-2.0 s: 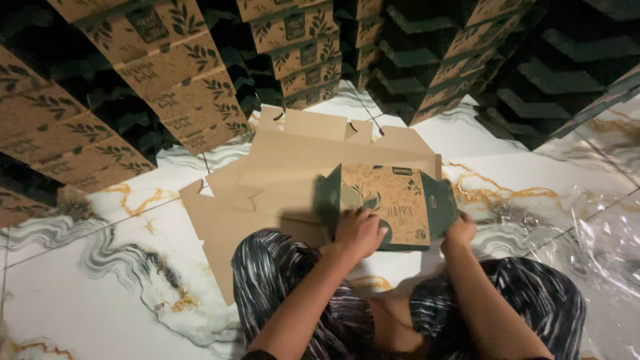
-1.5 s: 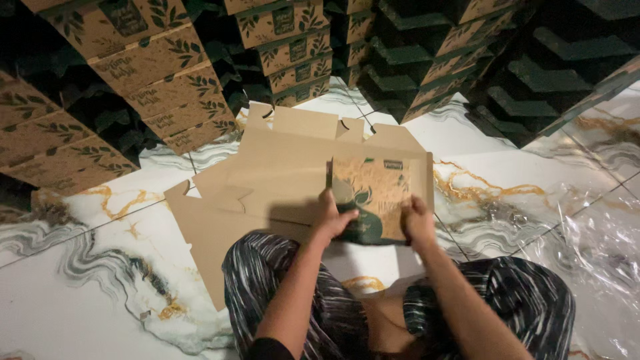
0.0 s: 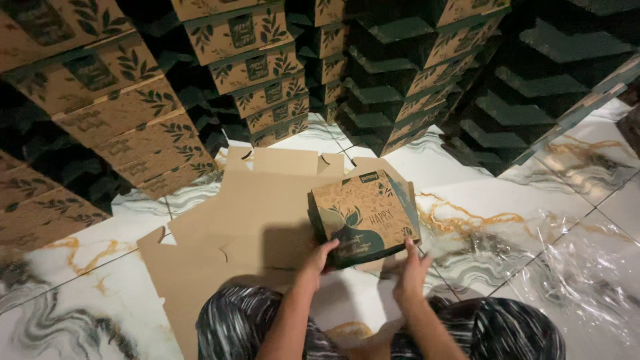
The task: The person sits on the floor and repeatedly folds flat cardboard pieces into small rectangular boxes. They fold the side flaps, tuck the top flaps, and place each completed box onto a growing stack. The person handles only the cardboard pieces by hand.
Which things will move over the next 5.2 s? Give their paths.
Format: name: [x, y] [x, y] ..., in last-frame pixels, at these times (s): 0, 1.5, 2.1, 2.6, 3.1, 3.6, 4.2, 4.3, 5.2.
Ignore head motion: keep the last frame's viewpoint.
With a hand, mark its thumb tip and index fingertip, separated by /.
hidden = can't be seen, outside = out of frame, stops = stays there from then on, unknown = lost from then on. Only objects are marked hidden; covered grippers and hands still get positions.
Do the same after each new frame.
green and brown printed cardboard box: [364, 217] [403, 205] [432, 173] [433, 170] [436, 165] stops
foldable green and brown cardboard box blank: [285, 218] [284, 234] [289, 223] [283, 237] [284, 240] [270, 239] [262, 240] [264, 233] [255, 278]
left hand: [343, 238]/[345, 244] [336, 305]/[332, 300] [338, 278]/[321, 273] [220, 265]/[200, 274] [216, 266]/[186, 270] [208, 270]/[170, 278] [204, 254]/[169, 255] [209, 244]/[185, 248] [295, 221]/[301, 218]
right hand: [404, 239]/[409, 240] [469, 220]/[472, 224] [476, 183]/[479, 188] [474, 190]/[489, 195] [481, 194]/[499, 194] [370, 226]/[387, 216] [363, 214]/[369, 224] [366, 201]/[368, 209] [386, 272]/[371, 226]

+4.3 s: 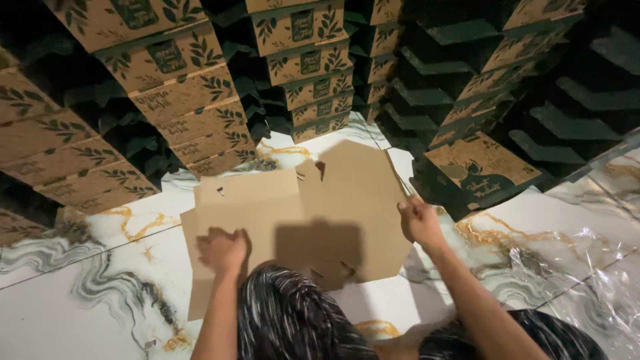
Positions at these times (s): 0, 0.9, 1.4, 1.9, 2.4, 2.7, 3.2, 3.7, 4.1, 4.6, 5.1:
foldable green and brown cardboard box blank: [305, 222] [310, 206] [344, 207] [353, 222] [364, 228] [377, 221] [375, 211] [364, 167] [354, 224] [367, 220] [358, 218]
left hand: [241, 229]/[219, 230] [334, 214]/[339, 212] [361, 220]/[363, 210] [404, 232]/[405, 229] [405, 218]/[398, 204] [403, 220]/[397, 218] [410, 221]/[406, 221] [420, 188]/[421, 173] [393, 255]/[388, 251] [393, 210]/[402, 213] [378, 191]/[384, 195]
right hand: [400, 203]/[400, 212] [423, 274]/[412, 227] [449, 262]/[432, 234] [435, 245]/[418, 210] [365, 226]/[362, 194] [445, 218]/[435, 207] [435, 227]/[438, 217] [489, 191]/[516, 148] [412, 237]/[410, 201] [390, 253]/[398, 211] [448, 263]/[448, 251]

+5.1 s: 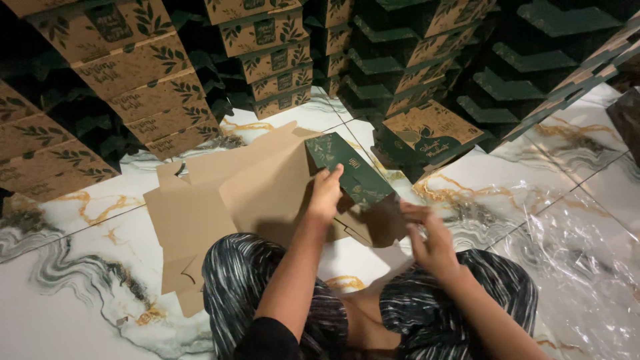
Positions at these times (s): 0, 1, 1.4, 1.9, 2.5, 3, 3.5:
foldable green and brown cardboard box blank: [325, 190] [328, 198] [331, 197] [327, 182] [319, 198] [352, 207] [352, 210]
left hand: [343, 164]/[349, 168] [361, 192]/[370, 190] [386, 198]/[379, 207] [378, 180]/[376, 166] [363, 194]/[365, 188] [374, 169]/[365, 149] [342, 231]/[314, 196]
right hand: [406, 221]/[405, 211] [344, 205]/[348, 168] [341, 154]/[342, 148] [383, 163]/[385, 158] [378, 188]/[379, 175] [392, 194]/[388, 191] [389, 204]/[400, 195]

